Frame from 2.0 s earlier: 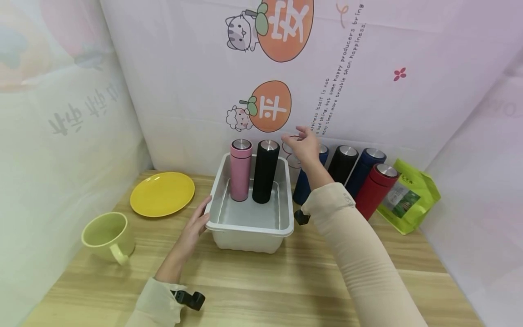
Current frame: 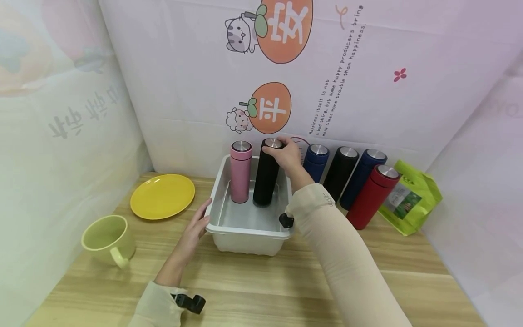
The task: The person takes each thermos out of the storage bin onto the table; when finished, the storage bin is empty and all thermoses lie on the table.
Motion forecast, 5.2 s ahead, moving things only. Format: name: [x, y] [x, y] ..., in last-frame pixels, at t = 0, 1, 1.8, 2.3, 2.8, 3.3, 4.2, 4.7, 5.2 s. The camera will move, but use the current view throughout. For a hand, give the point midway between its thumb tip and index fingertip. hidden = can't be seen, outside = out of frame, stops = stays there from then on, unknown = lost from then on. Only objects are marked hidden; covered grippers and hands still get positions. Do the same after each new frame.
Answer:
black thermos: [267, 173] [281, 153] [325, 149] [345, 170] [346, 185] [344, 193] [344, 196] [344, 196] [349, 192]
right hand: [276, 142] [298, 114] [349, 105] [365, 130] [365, 151] [362, 162] [363, 165] [361, 161] [363, 154]

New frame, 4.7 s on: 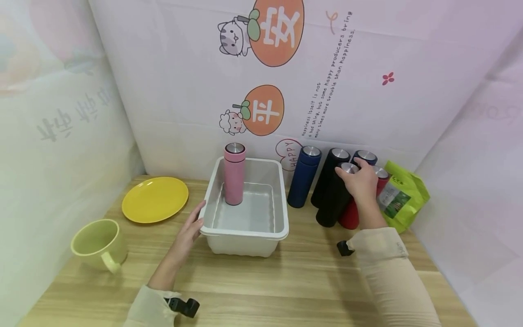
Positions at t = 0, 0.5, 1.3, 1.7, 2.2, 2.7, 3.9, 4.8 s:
pink thermos: [235, 174] [235, 174] [235, 174] [235, 174] [235, 174] [234, 174] [238, 163] [277, 147]
right hand: [353, 162] [354, 155] [298, 127] [269, 131] [248, 140] [239, 148] [244, 133] [291, 106]

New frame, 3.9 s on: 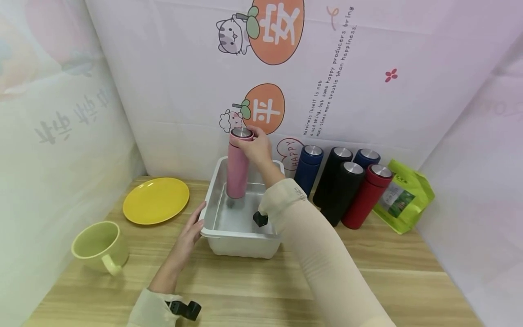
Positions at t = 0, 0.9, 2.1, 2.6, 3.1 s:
pink thermos: [239, 163] [278, 147] [314, 179] [312, 191] [311, 193]
right hand: [245, 133] [292, 105] [327, 149] [324, 164] [324, 165]

